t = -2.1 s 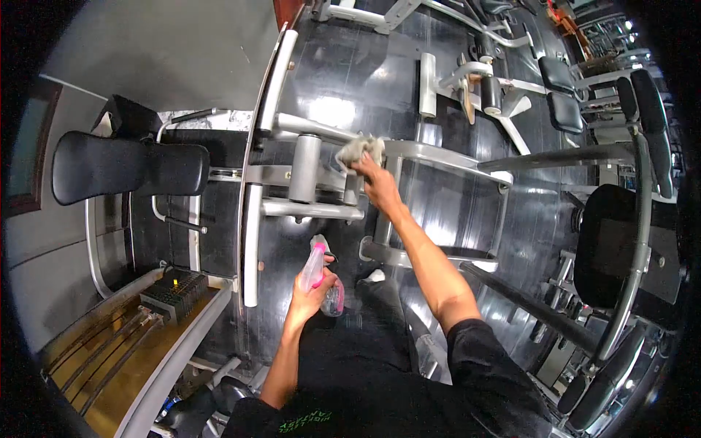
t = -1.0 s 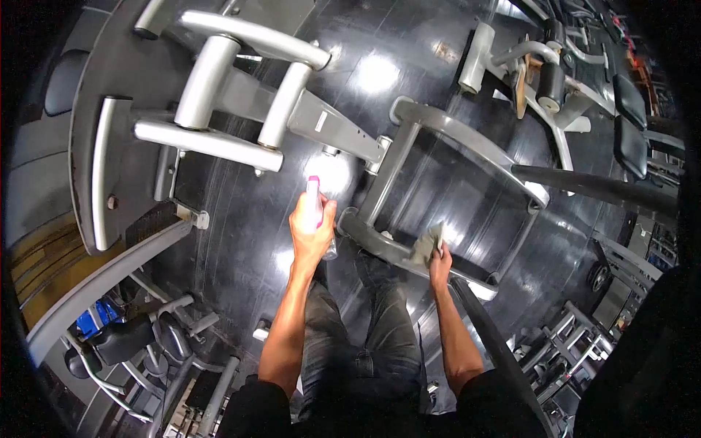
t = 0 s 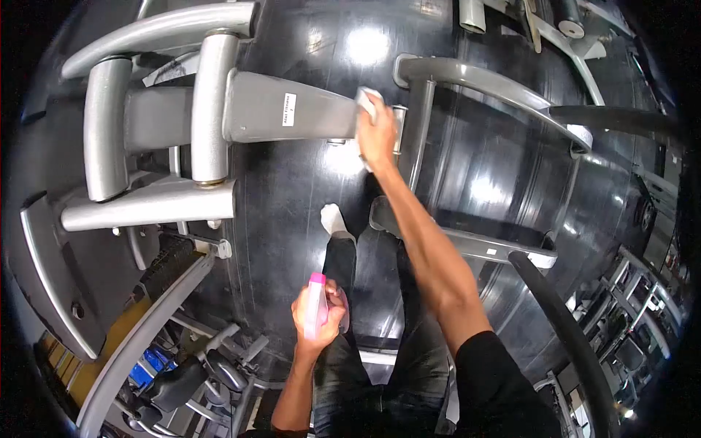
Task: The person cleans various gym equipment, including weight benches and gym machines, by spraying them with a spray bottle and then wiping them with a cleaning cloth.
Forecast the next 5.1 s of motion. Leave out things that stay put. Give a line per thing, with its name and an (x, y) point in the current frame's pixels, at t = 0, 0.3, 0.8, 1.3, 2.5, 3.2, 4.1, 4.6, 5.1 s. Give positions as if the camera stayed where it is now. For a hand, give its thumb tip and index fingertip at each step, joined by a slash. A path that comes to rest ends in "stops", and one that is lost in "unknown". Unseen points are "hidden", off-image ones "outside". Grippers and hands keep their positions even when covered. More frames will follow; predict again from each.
clear spray bottle with white and pink nozzle: (323, 307) (329, 302) (348, 296) (358, 299) (286, 352) (194, 381) (116, 411) (115, 414) (84, 399)
off-white cleaning cloth: (367, 115) (289, 101) (389, 116) (337, 104) (201, 91) (178, 77) (296, 268) (59, 237) (86, 298)
left hand: (345, 303)/(329, 291) (352, 300)/(337, 288) (372, 294)/(355, 282) (376, 297)/(361, 291) (304, 347)/(289, 335) (214, 388)/(194, 374) (105, 406)/(102, 396) (116, 419)/(109, 408) (71, 386)/(65, 376)
right hand: (363, 115)/(366, 95) (292, 122)/(278, 107) (385, 122)/(388, 105) (331, 120)/(321, 117) (237, 138)/(182, 107) (199, 122)/(173, 80) (254, 230)/(250, 191) (41, 233)/(47, 180) (73, 280)/(61, 260)

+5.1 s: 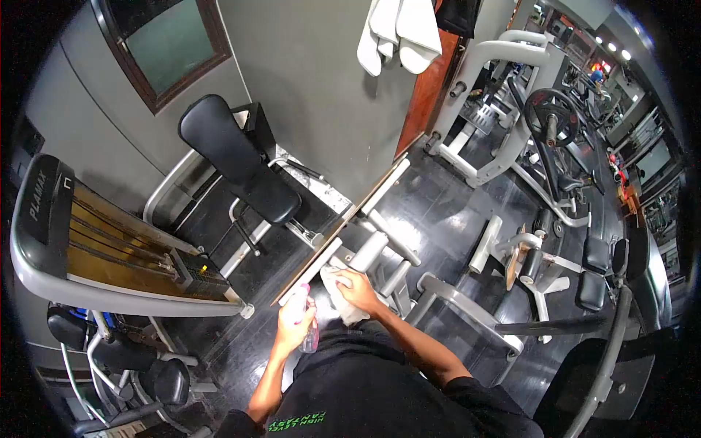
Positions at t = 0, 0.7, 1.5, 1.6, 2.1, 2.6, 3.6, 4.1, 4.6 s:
clear spray bottle with white and pink nozzle: (303, 318) (314, 311) (311, 319) (307, 322) (307, 335) (312, 332) (313, 324) (287, 325) (260, 327)
off-white cleaning cloth: (343, 293) (373, 234) (379, 248) (380, 254) (376, 271) (376, 268) (379, 276) (335, 259) (307, 298)
left hand: (315, 309)/(312, 303) (320, 298)/(315, 294) (318, 306)/(312, 300) (312, 309)/(307, 304) (307, 320)/(303, 316) (318, 319)/(314, 315) (320, 313)/(316, 308) (298, 317)/(293, 310) (275, 329)/(274, 324)
right hand: (339, 283)/(333, 271) (373, 220)/(382, 207) (384, 246)/(384, 234) (388, 255)/(392, 249) (381, 269)/(382, 261) (383, 267)/(386, 252) (385, 273)/(380, 267) (336, 258)/(341, 251) (305, 319)/(305, 299)

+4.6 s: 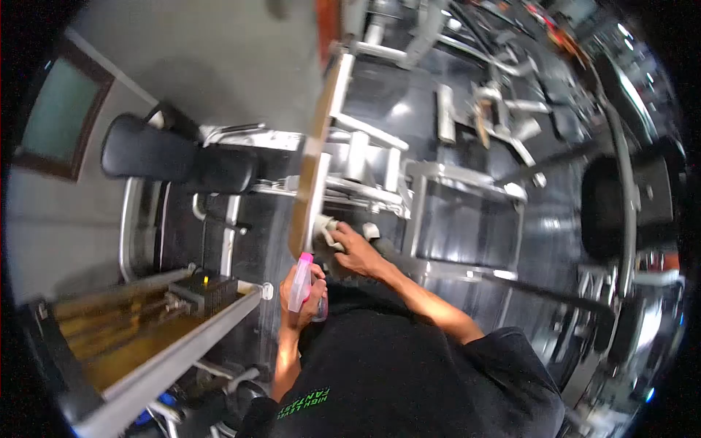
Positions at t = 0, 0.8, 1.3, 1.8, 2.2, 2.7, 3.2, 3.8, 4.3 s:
clear spray bottle with white and pink nozzle: (307, 288) (427, 355) (460, 389) (517, 390) (534, 399) (559, 382) (589, 352) (602, 326) (611, 318)
off-white cleaning cloth: (328, 231) (445, 362) (435, 396) (470, 386) (524, 376) (532, 373) (555, 369) (583, 338) (592, 329)
left hand: (324, 279)/(318, 275) (428, 366)/(439, 354) (463, 391)/(473, 385) (519, 393)/(529, 387) (530, 406)/(541, 398) (557, 387)/(559, 384) (587, 357)/(591, 351) (601, 330)/(604, 326) (611, 321)/(614, 316)
right hand: (339, 253)/(327, 233) (457, 374)/(454, 362) (439, 410)/(439, 398) (471, 399)/(471, 388) (520, 387)/(523, 379) (530, 381)/(535, 372) (553, 378)/(556, 371) (583, 347)/(584, 340) (593, 332)/(592, 329)

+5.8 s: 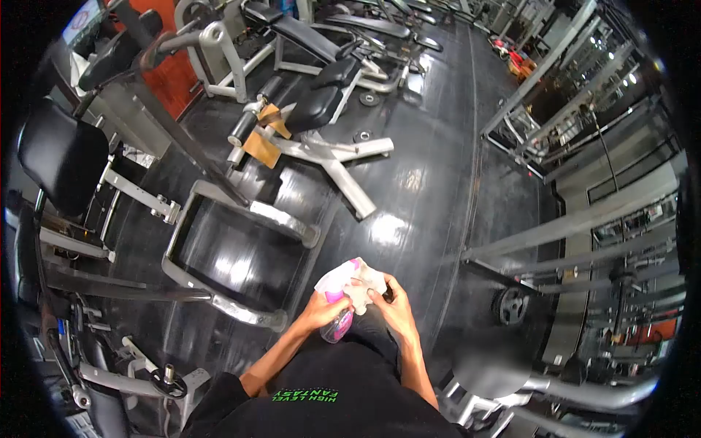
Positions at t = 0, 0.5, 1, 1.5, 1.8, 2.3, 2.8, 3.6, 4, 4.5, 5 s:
clear spray bottle with white and pink nozzle: (337, 300) (392, 216) (369, 133) (370, 121) (381, 104) (405, 109) (380, 101) (346, 102) (358, 106) stops
off-white cleaning cloth: (364, 287) (411, 200) (417, 126) (390, 88) (383, 79) (390, 64) (363, 67) (322, 72) (305, 106) (319, 108) (317, 115)
left hand: (348, 300)/(356, 284) (404, 215)/(402, 198) (380, 126)/(367, 119) (372, 110)/(362, 111) (383, 96)/(376, 100) (403, 100)/(398, 105) (375, 93)/(366, 97) (344, 96)/(343, 102) (350, 102)/(349, 106) stops
right hand: (368, 294)/(373, 275) (410, 206)/(403, 186) (422, 124)/(416, 122) (394, 79)/(382, 87) (388, 74)/(383, 82) (392, 57)/(382, 59) (363, 55)/(358, 65) (317, 63)/(315, 73) (318, 107)/(307, 109) (323, 100)/(319, 106) (319, 107)/(315, 112)

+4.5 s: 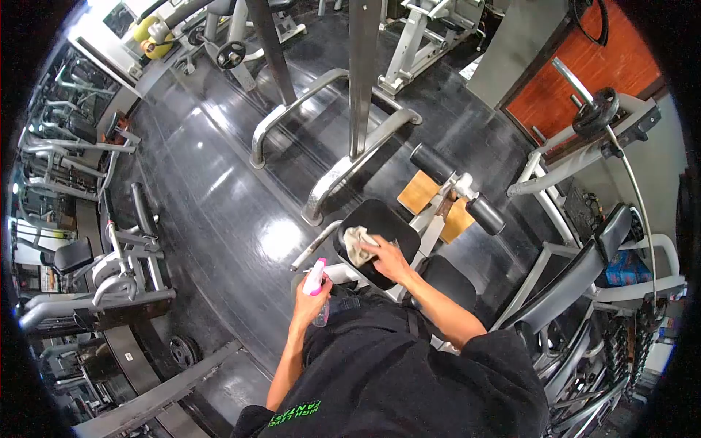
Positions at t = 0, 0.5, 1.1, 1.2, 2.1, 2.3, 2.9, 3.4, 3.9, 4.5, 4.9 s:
clear spray bottle with white and pink nozzle: (318, 290) (311, 289) (312, 288) (310, 289) (308, 292) (306, 295) (292, 301) (307, 300) (327, 298) (337, 284) (320, 290)
off-white cleaning cloth: (359, 244) (347, 237) (355, 255) (370, 245) (360, 245) (328, 227) (367, 273) (360, 229) (374, 260) (388, 261) (375, 260)
left hand: (330, 282)/(327, 279) (322, 281)/(319, 278) (323, 281)/(321, 278) (321, 282)/(319, 277) (320, 284)/(316, 280) (318, 288)/(314, 284) (301, 291)/(298, 288) (321, 292)/(316, 287) (340, 299)/(337, 293) (353, 285)/(350, 277) (336, 289)/(333, 284)
right hand: (378, 258)/(358, 244) (367, 247)/(351, 236) (377, 267)/(356, 259) (390, 255)/(372, 244) (375, 259)/(356, 247) (340, 235)/(325, 224) (371, 287)/(359, 285) (371, 241)/(360, 230) (393, 276)/(374, 265) (404, 276)/(390, 261) (391, 280)/(379, 265)

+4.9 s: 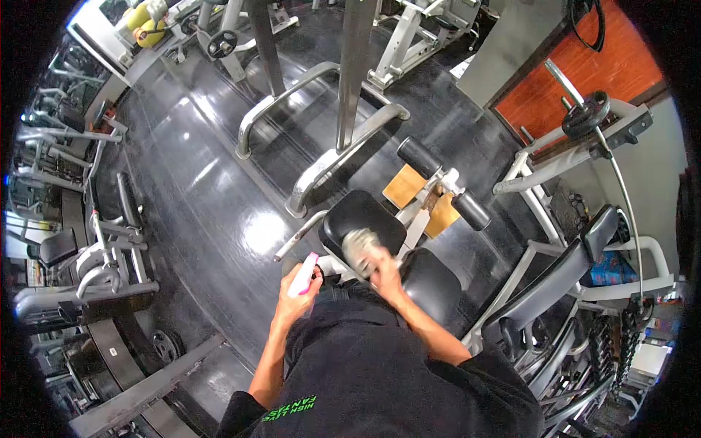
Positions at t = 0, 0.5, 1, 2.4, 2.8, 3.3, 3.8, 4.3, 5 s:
off-white cleaning cloth: (360, 251) (397, 230) (412, 227) (388, 276) (412, 226) (386, 213) (356, 194) (360, 187) (413, 217)
left hand: (321, 278)/(318, 274) (323, 277)/(321, 270) (330, 275)/(328, 267) (333, 276)/(330, 269) (323, 283)/(321, 276) (315, 284)/(312, 267) (324, 267)/(320, 259) (323, 265)/(319, 255) (317, 268)/(314, 259)
right hand: (376, 271)/(364, 256) (397, 247)/(400, 234) (406, 243)/(411, 228) (390, 282)/(394, 279) (405, 230)/(409, 234) (392, 226)/(388, 212) (368, 206)/(359, 192) (373, 197)/(365, 187) (406, 233)/(407, 227)

